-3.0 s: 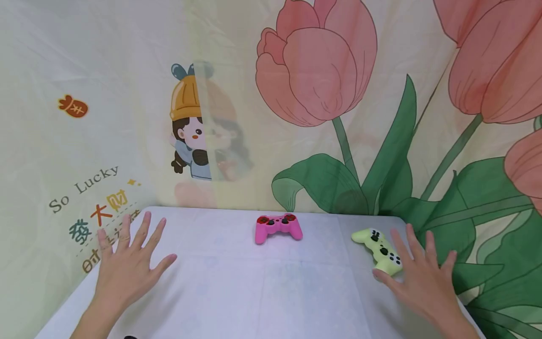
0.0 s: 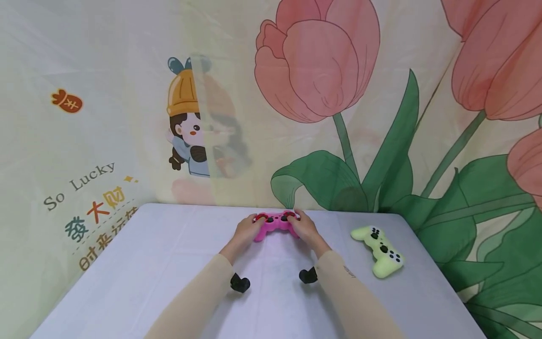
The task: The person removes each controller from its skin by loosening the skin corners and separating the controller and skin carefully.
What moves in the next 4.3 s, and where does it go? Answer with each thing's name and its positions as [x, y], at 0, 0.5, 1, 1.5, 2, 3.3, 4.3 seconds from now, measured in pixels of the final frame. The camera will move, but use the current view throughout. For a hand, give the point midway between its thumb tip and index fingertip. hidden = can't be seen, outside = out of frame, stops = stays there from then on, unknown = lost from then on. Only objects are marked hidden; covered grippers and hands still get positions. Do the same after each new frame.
red controller in pink silicone skin: [276, 223] [277, 223] [277, 221] [279, 229] [276, 244] [273, 276] [270, 283]
left hand: [257, 218] [259, 218] [260, 217] [259, 225] [256, 241] [253, 268] [249, 278]
right hand: [291, 214] [291, 216] [292, 217] [294, 227] [293, 244] [291, 274] [288, 281]

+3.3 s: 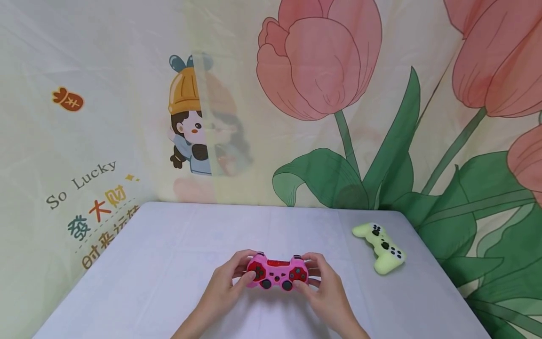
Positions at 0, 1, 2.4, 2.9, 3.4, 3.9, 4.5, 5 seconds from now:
red controller in pink silicone skin: [277, 273] [273, 280] [271, 287] stops
left hand: [256, 265] [252, 275] [253, 282] [254, 283] stops
right hand: [294, 271] [290, 278] [283, 283] [281, 281] [282, 283] [279, 287] [282, 282] [284, 279]

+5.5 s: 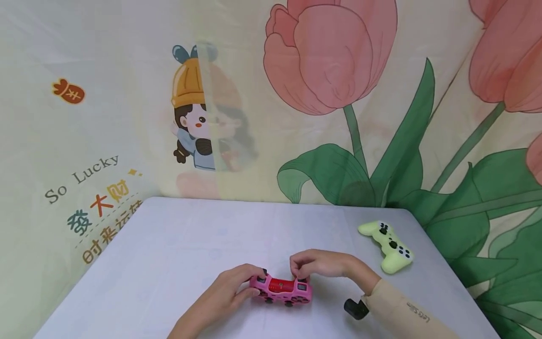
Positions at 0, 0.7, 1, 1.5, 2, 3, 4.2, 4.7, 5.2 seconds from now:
red controller in pink silicone skin: [280, 288] [280, 290] [281, 286] [281, 286] [281, 285] [281, 277] stops
left hand: [260, 287] [261, 287] [261, 282] [262, 281] [263, 278] [263, 271] stops
right hand: [296, 278] [294, 279] [300, 274] [307, 279] [309, 282] [298, 268] [299, 267] [302, 266] [307, 271]

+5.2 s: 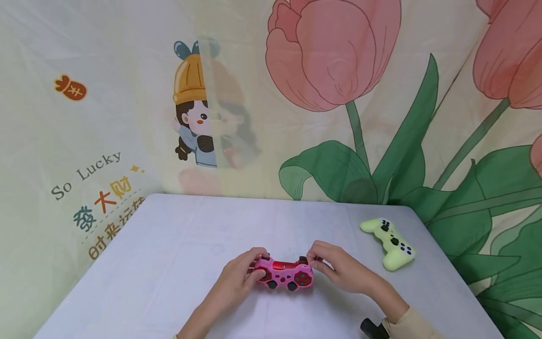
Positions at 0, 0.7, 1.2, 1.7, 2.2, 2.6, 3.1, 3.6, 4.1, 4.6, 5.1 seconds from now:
left hand: [265, 267] [266, 264] [266, 259] [266, 257] stops
right hand: [309, 268] [313, 271] [315, 272] [312, 268] [310, 262] [309, 261] [309, 261] [314, 268] [317, 279] [314, 282] [314, 265]

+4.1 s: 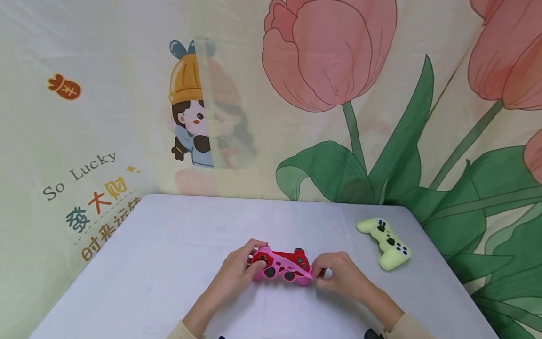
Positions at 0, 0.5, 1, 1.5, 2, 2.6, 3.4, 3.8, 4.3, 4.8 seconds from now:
red controller in pink silicone skin: [281, 266] [282, 265] [281, 264] [281, 265] [280, 265] [285, 266] [292, 265] [293, 268] [293, 271] [294, 274]
left hand: [265, 256] [264, 255] [266, 256] [265, 258] [264, 258] [269, 262] [277, 260] [279, 257] [285, 252] [283, 262]
right hand: [314, 279] [310, 282] [311, 265] [291, 255] [286, 258] [291, 258] [299, 258] [299, 261] [299, 266] [300, 270]

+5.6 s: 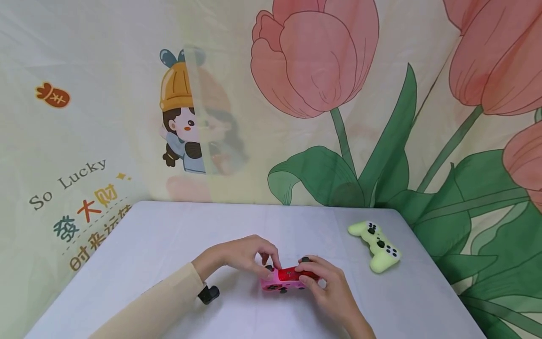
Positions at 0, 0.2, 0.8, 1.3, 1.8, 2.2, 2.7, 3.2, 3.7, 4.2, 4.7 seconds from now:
red controller in pink silicone skin: [290, 278] [289, 279] [289, 282] [288, 283] [288, 283] [289, 285] [282, 289] [283, 281] [283, 276] [282, 275] [287, 275]
left hand: [273, 276] [273, 280] [275, 281] [273, 280] [273, 280] [275, 280] [271, 278] [264, 264] [257, 263] [258, 263] [273, 264]
right hand: [295, 275] [295, 278] [296, 283] [295, 285] [295, 286] [295, 285] [290, 288] [290, 283] [290, 273] [287, 274] [294, 272]

